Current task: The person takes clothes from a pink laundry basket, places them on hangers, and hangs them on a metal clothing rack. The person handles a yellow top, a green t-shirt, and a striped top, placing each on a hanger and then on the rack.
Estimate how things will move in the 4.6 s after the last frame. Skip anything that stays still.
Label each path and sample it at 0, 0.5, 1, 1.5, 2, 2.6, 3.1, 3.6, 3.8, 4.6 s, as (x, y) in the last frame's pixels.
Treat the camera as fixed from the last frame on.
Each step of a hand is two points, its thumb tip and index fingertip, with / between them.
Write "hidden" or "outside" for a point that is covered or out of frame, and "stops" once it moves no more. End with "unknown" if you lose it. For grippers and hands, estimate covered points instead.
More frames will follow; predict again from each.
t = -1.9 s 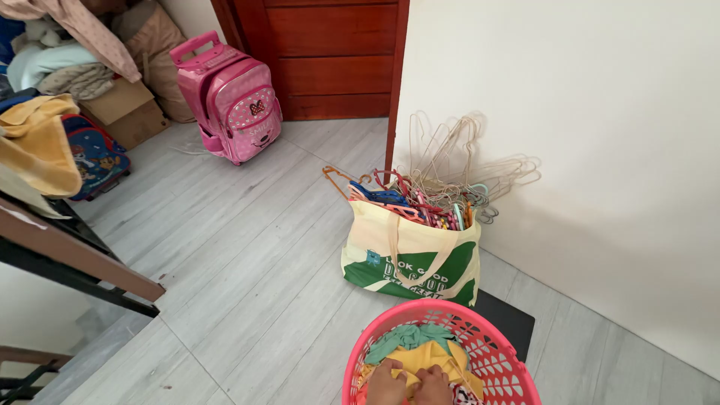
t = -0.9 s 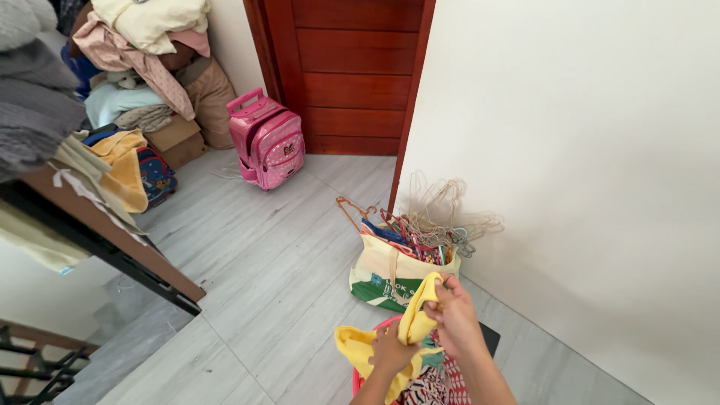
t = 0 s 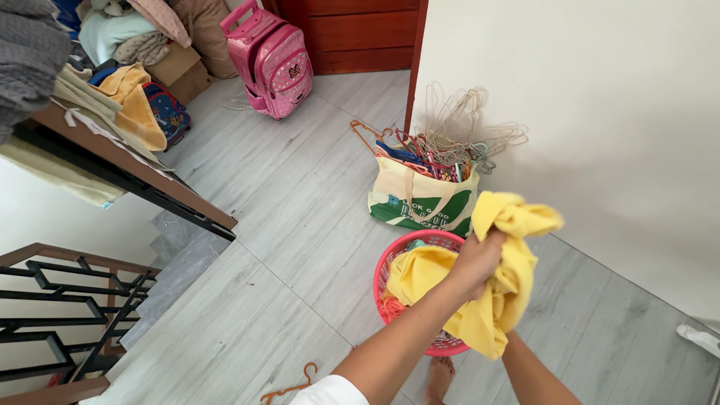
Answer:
yellow top: (478, 281) (453, 230) (456, 233) (422, 223) (418, 250) (409, 260) (416, 265) (423, 268) (418, 273) (422, 279)
left hand: (501, 227)/(507, 220) (388, 152)/(399, 162) (360, 144)/(374, 150) (405, 130)/(424, 151) (418, 181)/(421, 192) (471, 171)/(474, 190) (459, 172)/(475, 172) (456, 186)/(470, 174) (450, 197)/(472, 179) (458, 268)/(472, 248)
right hand: (498, 270)/(490, 257) (516, 242)/(507, 229) (571, 221)/(560, 215) (495, 222)/(504, 201) (502, 215)/(495, 208) (476, 226)/(474, 191) (450, 224)/(439, 211) (467, 221)/(440, 217) (456, 228)/(438, 223) (470, 201)/(456, 213)

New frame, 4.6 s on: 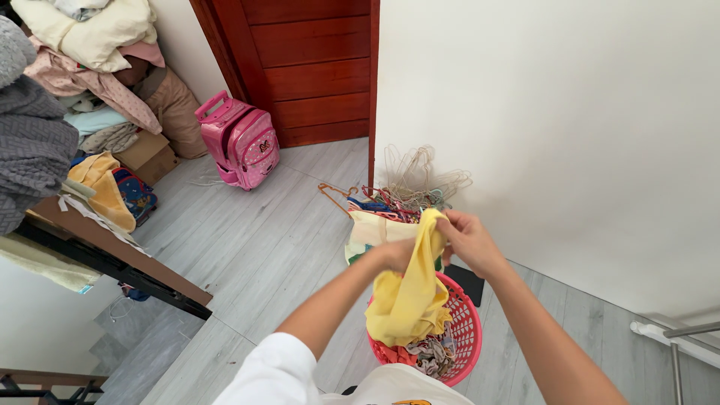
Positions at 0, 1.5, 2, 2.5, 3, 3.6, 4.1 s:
left hand: (439, 278)/(447, 259) (408, 266)/(422, 267) (395, 267)/(394, 269) (416, 276)/(417, 266) (400, 278)/(409, 288) (402, 218)/(410, 224) (415, 219)/(422, 228)
right hand: (438, 218)/(429, 230) (454, 236)/(444, 233) (465, 236)/(452, 250) (457, 242)/(448, 245) (478, 226)/(468, 237) (485, 227)/(476, 225) (504, 217)/(494, 229)

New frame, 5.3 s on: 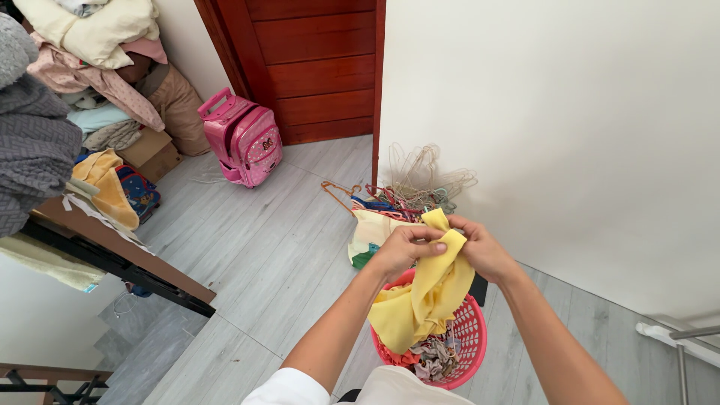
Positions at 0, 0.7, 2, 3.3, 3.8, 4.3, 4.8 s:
yellow top: (423, 290) (426, 290) (408, 301) (411, 299) (407, 299) (411, 300) (414, 284)
left hand: (443, 245)/(444, 232) (436, 232)/(438, 231) (399, 255)/(410, 257) (405, 252)/(418, 252) (414, 254)/(427, 261) (416, 248)/(428, 257) (389, 209)/(389, 212)
right hand: (445, 241)/(433, 226) (450, 225)/(445, 228) (438, 266)/(431, 260) (430, 273)/(420, 267) (424, 283)/(420, 264) (434, 268)/(432, 269) (449, 291)/(454, 298)

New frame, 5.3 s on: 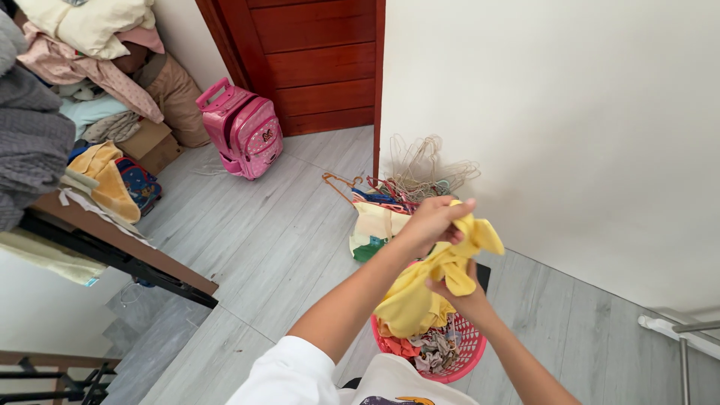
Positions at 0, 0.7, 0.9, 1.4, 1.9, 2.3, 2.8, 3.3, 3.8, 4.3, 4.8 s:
yellow top: (428, 281) (399, 237) (378, 199) (314, 172) (285, 158) (312, 152) (321, 166) (328, 161) (327, 182) (314, 181) (306, 153)
red plastic hanger: hidden hidden hidden hidden hidden hidden (387, 185) (357, 76) (341, 125) (388, 107) (376, 70)
left hand: (471, 202)/(464, 216) (389, 239)/(389, 239) (373, 225)/(377, 220) (295, 137)/(306, 116) (278, 135)/(288, 122) (292, 134)/(301, 123) (317, 139)/(324, 130) (338, 114)/(333, 129) (342, 126)/(343, 133) (331, 132)/(330, 129) (310, 114)/(326, 94)
right hand: (432, 279)/(452, 258) (401, 148)/(391, 148) (387, 78)/(376, 85) (410, 143)/(402, 148) (384, 191)/(388, 199) (388, 192)/(395, 194) (387, 183)/(391, 186) (395, 111)/(386, 116) (341, 131)/(344, 122) (391, 103)/(386, 104) (370, 100)/(356, 119)

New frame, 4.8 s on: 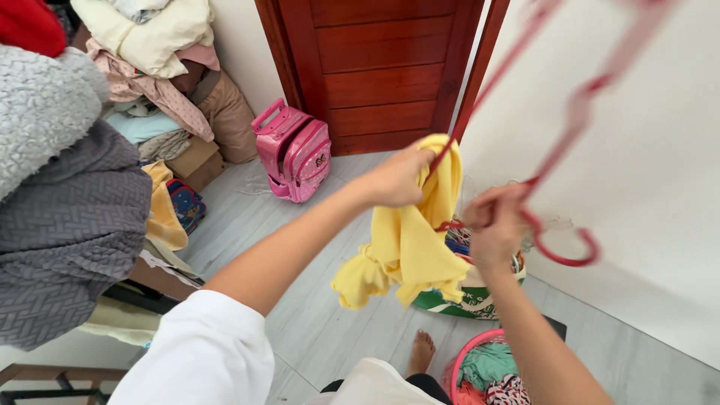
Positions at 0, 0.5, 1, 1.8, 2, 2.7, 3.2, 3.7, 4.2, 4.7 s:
yellow top: (407, 236) (400, 218) (400, 227) (430, 254) (443, 270) (468, 296) (562, 302) outside outside outside
red plastic hanger: (529, 152) (569, 142) (473, 151) (481, 214) (466, 248) (528, 241) (677, 279) outside outside hidden
left hand: (417, 188)/(439, 163) (393, 163)/(417, 130) (343, 141)/(376, 121) (384, 178)/(395, 163) (361, 173)/(374, 156) (469, 187)/(497, 163) (649, 270)/(636, 260) outside outside unknown
right hand: (517, 190)/(486, 207) (609, 145)/(543, 185) (498, 170)/(490, 205) (501, 218)/(503, 260) (474, 251)/(502, 287) (504, 238)/(513, 272) (665, 292)/(669, 306) outside outside unknown

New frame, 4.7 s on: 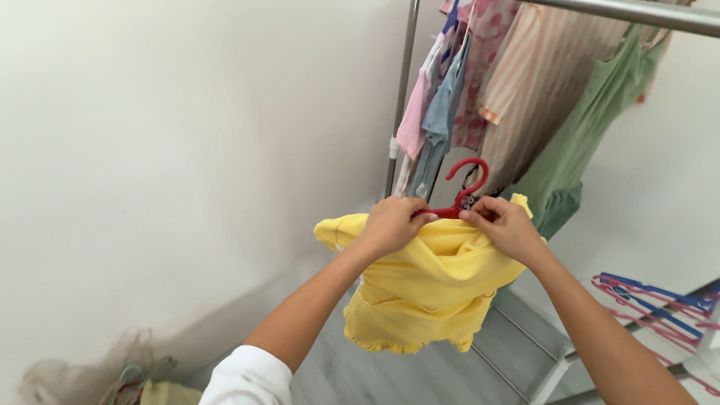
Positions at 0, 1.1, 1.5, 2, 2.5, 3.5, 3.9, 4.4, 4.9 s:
yellow top: (422, 276) (597, 173) (616, 107) (640, 52) (629, 39) (599, 46) (594, 50) (594, 50) hidden
red plastic hanger: (453, 210) (649, 84) (657, 15) outside outside outside outside hidden hidden
left hand: (436, 216)/(425, 216) (636, 85)/(618, 81) (633, 45)/outside (617, 42)/outside (615, 36)/outside (571, 53)/(573, 26) (562, 96)/(551, 69) (455, 183)/(435, 179) (338, 357)/(322, 351)
right hand: (464, 215)/(474, 218) (649, 74)/(640, 96) outside/(662, 15) outside outside outside outside (475, 130)/(493, 112) (349, 284)/(351, 259)

